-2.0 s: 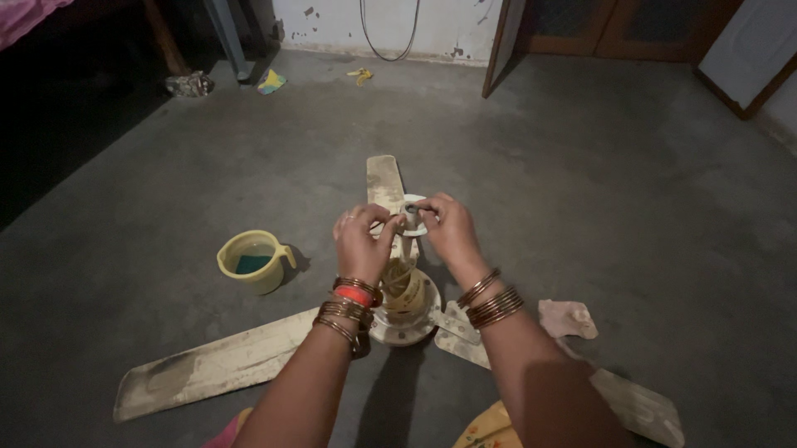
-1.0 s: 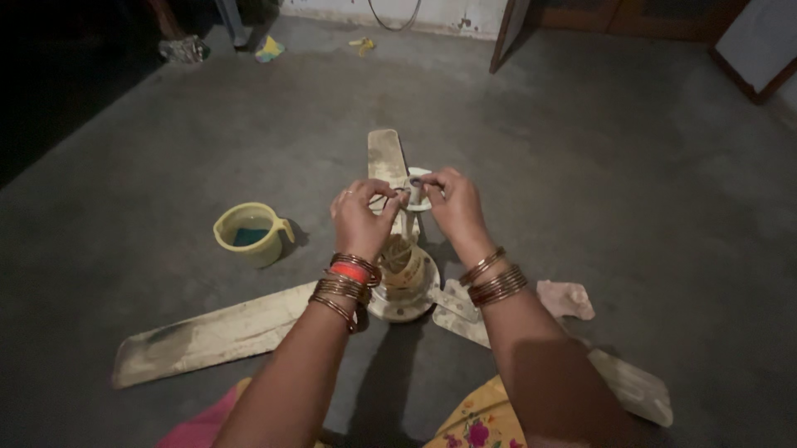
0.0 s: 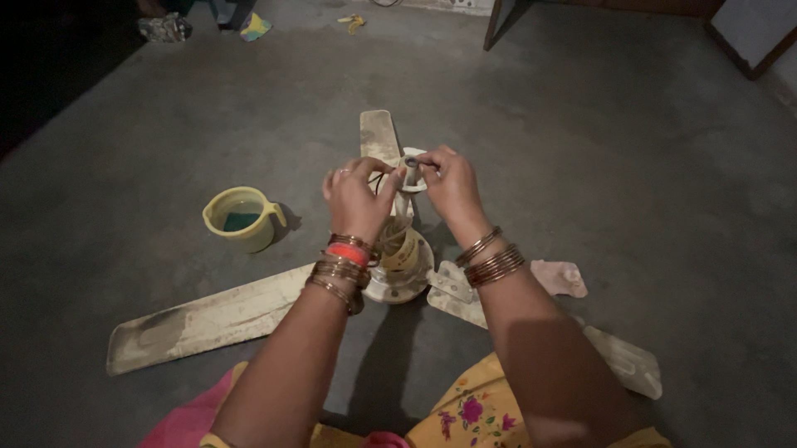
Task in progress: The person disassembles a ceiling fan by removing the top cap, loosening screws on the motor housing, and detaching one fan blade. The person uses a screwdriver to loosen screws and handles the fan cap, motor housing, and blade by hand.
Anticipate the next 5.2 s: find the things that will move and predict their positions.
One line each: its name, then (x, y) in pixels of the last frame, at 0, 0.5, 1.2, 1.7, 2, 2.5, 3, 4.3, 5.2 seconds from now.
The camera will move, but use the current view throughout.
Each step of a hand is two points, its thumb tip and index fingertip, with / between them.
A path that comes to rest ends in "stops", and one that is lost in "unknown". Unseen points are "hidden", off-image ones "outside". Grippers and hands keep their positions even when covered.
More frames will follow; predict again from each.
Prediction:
ceiling fan: (398, 259) (398, 255) (388, 254) (372, 267) (367, 259) (370, 253) hidden (365, 269) (391, 243)
white fan cap: (412, 171) (411, 167) (413, 165) (410, 169) (412, 163) (409, 169) hidden (413, 184) (412, 146)
metal bolt: (421, 163) (419, 160) (425, 156) (420, 156) (424, 151) (421, 155) hidden (424, 176) (405, 216)
left hand: (399, 174)/(388, 173) (393, 169)/(384, 172) (302, 190)/(305, 192) (333, 279)/(331, 277) (384, 326)/(384, 314) (387, 323)/(388, 322) (358, 206)/(360, 200) (347, 176)/(350, 167) (373, 214)/(378, 202)

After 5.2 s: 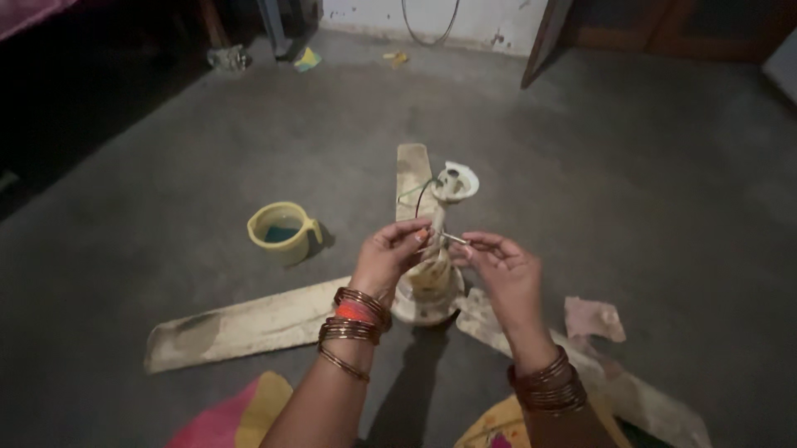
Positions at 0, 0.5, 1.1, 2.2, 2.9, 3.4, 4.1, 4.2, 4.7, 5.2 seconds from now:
metal bolt: (455, 238) (429, 263) (415, 272) (406, 273) (410, 279) (410, 271) (416, 273) (416, 274) (392, 312) hidden
left hand: (421, 234)/(426, 223) (409, 257)/(413, 248) (397, 265)/(399, 254) (388, 262)/(393, 255) (394, 263)/(395, 258) (395, 267)/(400, 256) (394, 265)/(404, 261) (397, 264)/(405, 259) (381, 307)/(380, 305) (375, 348)/(370, 345)
right hand: (466, 248)/(464, 234) (440, 275)/(437, 260) (423, 284)/(419, 273) (417, 287)/(411, 280) (420, 284)/(412, 283) (421, 282)/(412, 284) (427, 278)/(415, 281) (428, 279)/(415, 281) (414, 299)/(410, 291) (429, 293)/(424, 283)

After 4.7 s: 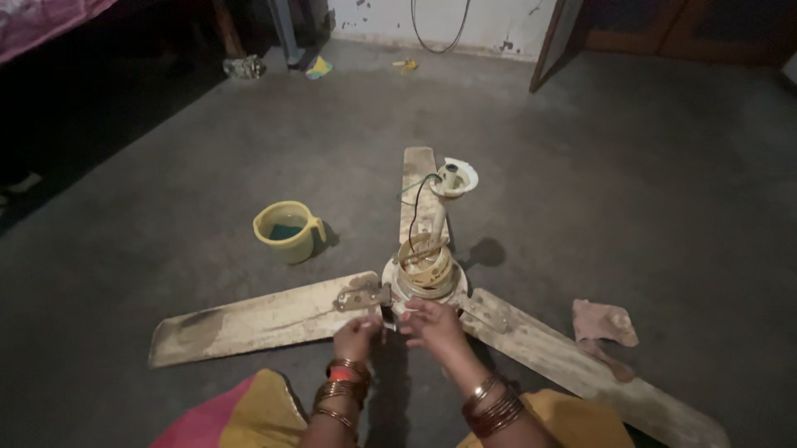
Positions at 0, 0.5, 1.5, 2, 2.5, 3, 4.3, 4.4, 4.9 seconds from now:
white fan cap: (453, 178) (453, 178) (456, 193) (458, 197) (456, 200) (455, 201) (462, 176) stops
metal bolt: (387, 326) hidden hidden (375, 376) (375, 376) hidden hidden hidden hidden
left hand: (377, 321)/(376, 319) (371, 363)/(366, 359) (443, 217)/(429, 197) (414, 206)/(433, 178) (456, 228)/(443, 193) (463, 225)/(446, 199) (440, 205)/(444, 181) (441, 204)/(441, 180) (456, 195)/(451, 183)
right hand: (407, 314)/(404, 306) (424, 308)/(419, 297) (475, 191)/(461, 192) (475, 195)/(463, 192) (475, 195)/(465, 194) (474, 185)/(459, 191) (475, 163)/(467, 168) stops

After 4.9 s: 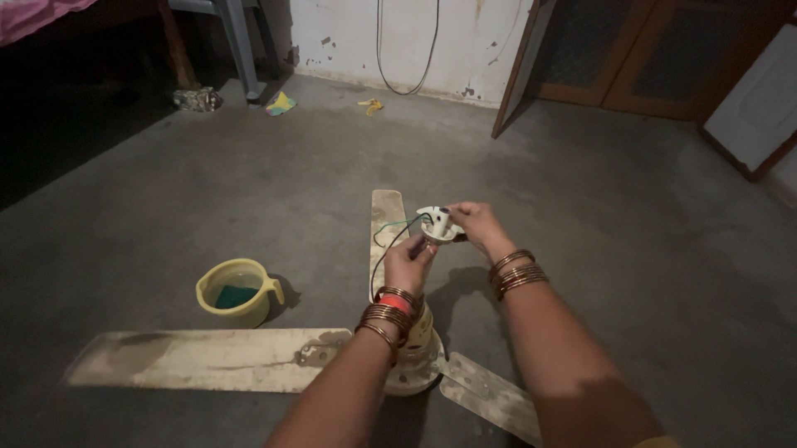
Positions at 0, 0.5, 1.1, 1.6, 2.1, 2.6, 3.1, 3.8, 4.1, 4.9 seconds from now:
ceiling fan: (416, 348) (414, 357) (416, 358) (416, 357) (415, 359) (415, 361) (415, 359) (416, 362) stops
white fan cap: (440, 224) (428, 223) (432, 229) (438, 232) (435, 233) (435, 234) (434, 233) (436, 234) (436, 234) (438, 242)
screwdriver: hidden hidden hidden hidden (438, 284) (437, 281) (438, 282) (438, 283) (439, 283) (465, 293)
left hand: (436, 249)/(430, 235) (431, 247)/(420, 236) (433, 245)/(422, 237) (443, 254)/(425, 237) (440, 257)/(423, 241) (435, 258)/(422, 245) (435, 260)/(420, 244) (439, 258)/(422, 245) (437, 259)/(421, 245) (442, 269)/(428, 254)
right hand: (450, 212)/(443, 212) (480, 268)/(473, 272) outside (465, 388)/(463, 389) (441, 288)/(436, 289) (438, 283)/(433, 284) (443, 287)/(435, 286) (440, 287)/(435, 288) (443, 287)/(434, 287) (462, 282)/(453, 284)

